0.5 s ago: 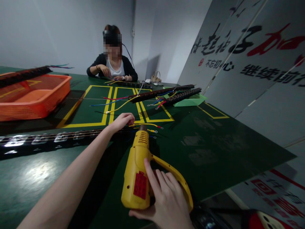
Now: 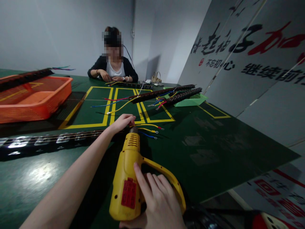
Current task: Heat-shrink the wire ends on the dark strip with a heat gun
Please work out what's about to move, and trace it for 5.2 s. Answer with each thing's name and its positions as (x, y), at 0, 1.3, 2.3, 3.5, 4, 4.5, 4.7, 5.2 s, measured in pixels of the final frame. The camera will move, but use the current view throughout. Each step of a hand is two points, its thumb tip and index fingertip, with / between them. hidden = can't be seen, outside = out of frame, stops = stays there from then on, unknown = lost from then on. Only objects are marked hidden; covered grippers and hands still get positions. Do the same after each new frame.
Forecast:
yellow heat gun: (129, 177) (143, 169) (140, 172) (164, 163) (144, 172) stops
dark strip with colored wires: (67, 141) (67, 139) (68, 140) (45, 144) (83, 131) (150, 69) (178, 55) (189, 87)
left hand: (136, 117)/(133, 124) (132, 122)/(135, 119) (132, 122)/(134, 122) (106, 144)/(105, 136) (146, 176)/(140, 152) (207, 130)/(197, 117) (151, 98)/(163, 84) (87, 144)/(93, 142)
right hand: outside/(137, 162) (130, 214)/(152, 158) (132, 222)/(147, 159) (158, 191)/(167, 158) (164, 176)/(163, 159) (218, 156)/(179, 138) (245, 120)/(210, 114) (200, 93)/(192, 94)

